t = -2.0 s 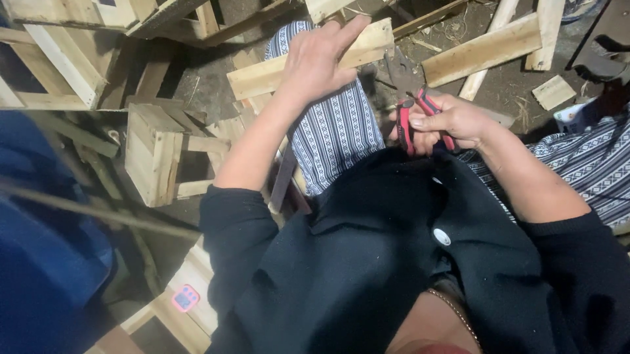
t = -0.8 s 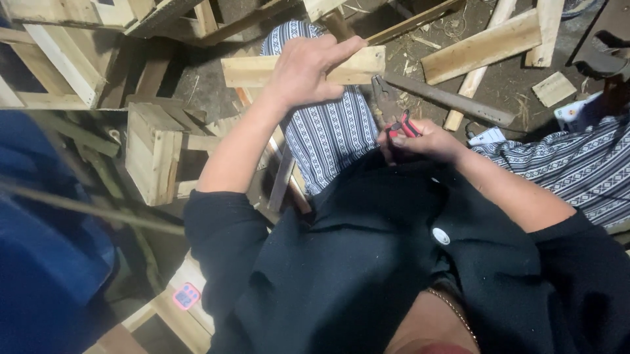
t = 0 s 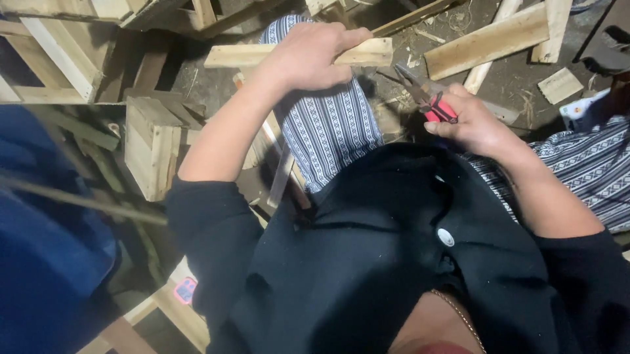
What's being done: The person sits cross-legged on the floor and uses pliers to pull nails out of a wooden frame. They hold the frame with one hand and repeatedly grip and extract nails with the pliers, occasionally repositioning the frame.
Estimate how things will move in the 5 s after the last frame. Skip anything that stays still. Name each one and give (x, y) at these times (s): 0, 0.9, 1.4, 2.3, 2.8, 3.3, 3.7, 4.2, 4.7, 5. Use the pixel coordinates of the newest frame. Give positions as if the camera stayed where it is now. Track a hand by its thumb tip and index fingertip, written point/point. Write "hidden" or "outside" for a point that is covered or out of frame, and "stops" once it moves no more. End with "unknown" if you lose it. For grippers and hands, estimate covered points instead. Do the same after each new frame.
red-handled pliers: (429, 102) (414, 104) (408, 110) (399, 117) (403, 125) (419, 110) (414, 107) (409, 110) (403, 119) (402, 117)
left hand: (343, 69)/(361, 38) (344, 65)/(367, 14) (338, 67)/(367, 22) (338, 76)/(367, 30) (341, 79)/(370, 32) (366, 65)/(368, 14) (366, 69)/(374, 20) (371, 69)/(373, 24) (368, 80)/(376, 31) (346, 64)/(373, 24)
right hand: (432, 129)/(432, 116) (422, 140)/(405, 117) (410, 143)/(393, 120) (397, 143)/(386, 135) (403, 150)/(392, 136) (421, 135)/(413, 125) (418, 133)/(414, 127) (412, 137)/(396, 119) (404, 145)/(388, 140) (399, 144)/(389, 141)

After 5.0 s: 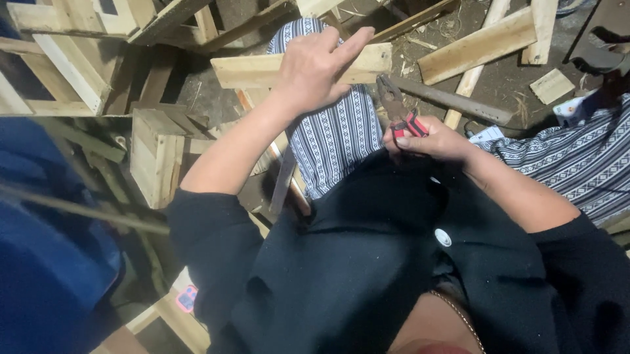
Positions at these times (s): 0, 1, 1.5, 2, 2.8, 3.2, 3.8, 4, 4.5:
light wooden slat with nails: (302, 68) (305, 69) (318, 71) (324, 65) (325, 67) stops
red-handled pliers: (401, 118) (403, 121) (398, 124) (437, 96) (423, 100) (419, 104) (417, 108) (415, 110) (413, 115)
left hand: (343, 67)/(368, 27) (344, 66)/(368, 32) (362, 56)/(374, 16) (378, 63)/(370, 12) (384, 65)/(373, 18) (383, 67)/(373, 19) (362, 72)/(370, 20) (359, 65)/(371, 22) (353, 66)/(360, 49)
right hand: (398, 144)/(388, 142) (400, 142)/(395, 137) (399, 141)/(393, 121) (433, 125)/(424, 115) (420, 127)/(407, 123) (416, 132)/(402, 135) (410, 132)/(405, 140) (407, 134)/(406, 142) (402, 139)/(406, 144)

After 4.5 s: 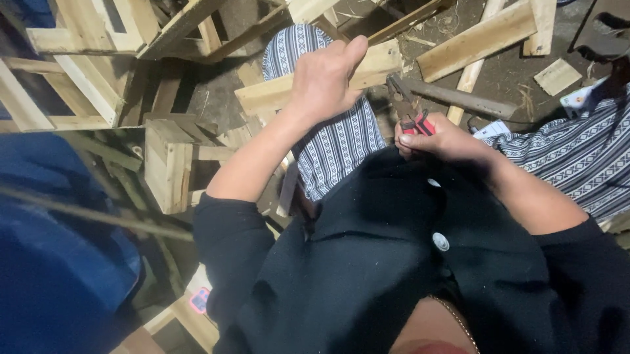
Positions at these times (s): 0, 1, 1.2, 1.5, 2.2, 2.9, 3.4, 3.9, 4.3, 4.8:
red-handled pliers: (411, 118) (424, 103) (420, 107) (419, 108) (407, 124) (392, 143) (427, 103) (415, 113) (413, 119) (410, 126)
left hand: (349, 72)/(353, 56) (367, 70)/(353, 35) (365, 72)/(360, 36) (368, 73)/(361, 33) (375, 94)/(353, 47) (372, 89)/(352, 62) (372, 73)/(351, 41) (383, 79)/(357, 47) (370, 85)/(360, 50) (366, 94)/(345, 74)
right hand: (401, 142)/(405, 147) (427, 133)/(417, 115) (427, 138)/(417, 132) (420, 136)/(403, 129) (400, 148)/(398, 152) (400, 156)/(396, 154) (423, 127)/(425, 124) (416, 140)/(404, 134) (413, 146)/(395, 139) (396, 148)/(403, 156)

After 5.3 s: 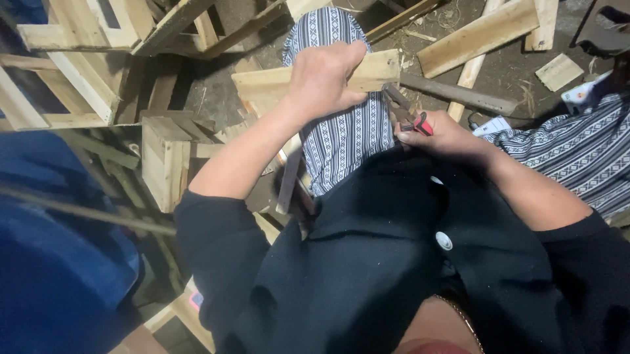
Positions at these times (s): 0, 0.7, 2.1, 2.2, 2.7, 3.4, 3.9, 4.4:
light wooden slat with nails: (317, 80) (328, 69) (326, 71) (327, 71) (325, 68) (332, 72) (338, 66) (335, 68)
red-handled pliers: (413, 118) (418, 118) (418, 114) (420, 114) (423, 110) (437, 96) (426, 104) (421, 110)
left hand: (361, 87)/(348, 66) (372, 70)/(359, 48) (371, 72)/(361, 56) (377, 68)/(362, 52) (374, 69)/(363, 54) (385, 64)/(365, 37) (377, 64)/(367, 44) (377, 73)/(370, 45)
right hand: (403, 138)/(404, 143) (413, 137)/(414, 128) (411, 138)/(399, 143) (407, 141)/(407, 145) (411, 129)/(411, 130) (428, 116)/(434, 114) (426, 134)/(412, 119) (420, 140)/(400, 132)

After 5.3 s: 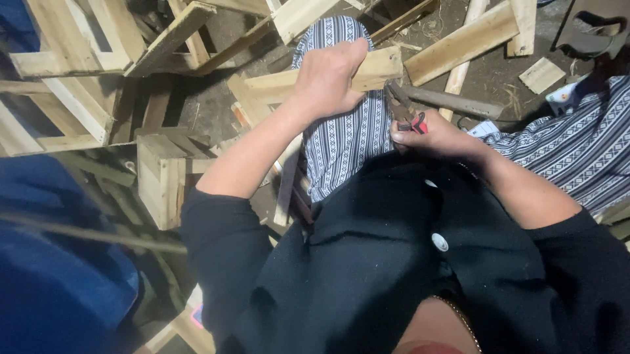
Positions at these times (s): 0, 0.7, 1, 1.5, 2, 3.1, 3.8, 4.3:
light wooden slat with nails: (323, 79) (326, 68) (326, 68) (343, 72) stops
red-handled pliers: (411, 118) (414, 116) (438, 88) (527, 22) (536, 7) (547, 3) outside (501, 33)
left hand: (365, 75)/(355, 62) (360, 71)/(360, 46) (361, 63)/(353, 35) (387, 58)/(363, 50) (379, 65)/(364, 53) (380, 64)/(367, 54) (369, 67)/(365, 54) (388, 62)/(369, 48)
right hand: (394, 138)/(403, 145) (409, 125)/(418, 117) (429, 96)/(435, 92) (514, 22)/(507, 25) (526, 11)/(512, 11) (537, 6)/(529, 2) (536, 7)/outside (489, 28)/(488, 5)

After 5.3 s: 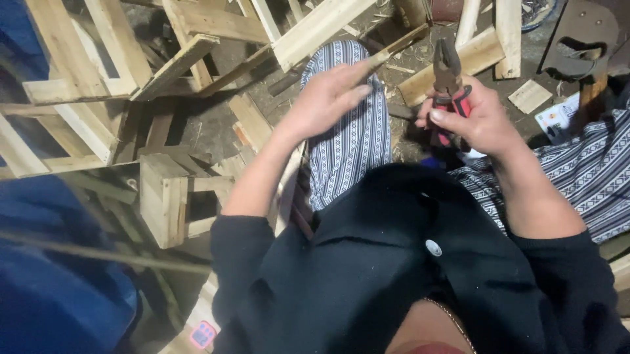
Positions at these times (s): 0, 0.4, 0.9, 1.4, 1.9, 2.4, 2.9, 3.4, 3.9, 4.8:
light wooden slat with nails: (330, 103) (342, 122) (347, 122) (350, 125) (350, 119) (352, 115) (357, 118) (352, 105) (327, 96) (334, 104)
red-handled pliers: (449, 94) (435, 96) (460, 96) (430, 94) (439, 101) (469, 95) (439, 79) (438, 86) (432, 95) (407, 113)
left hand: (369, 86)/(370, 68) (367, 90)/(375, 87) (374, 89)/(374, 87) (383, 92)/(381, 90) (380, 87)/(379, 87) (385, 82)/(384, 81) (391, 88)/(389, 87) (380, 73)/(377, 77) (372, 78)/(356, 45) (373, 83)/(370, 62)
right hand: (433, 118)/(434, 97) (427, 107)/(431, 89) (430, 100)/(444, 78) (423, 111)/(433, 92) (423, 115)/(437, 103) (430, 97)/(446, 80) (426, 97)/(443, 83) (418, 106)/(435, 94) (423, 114)/(418, 107) (410, 137)/(405, 129)

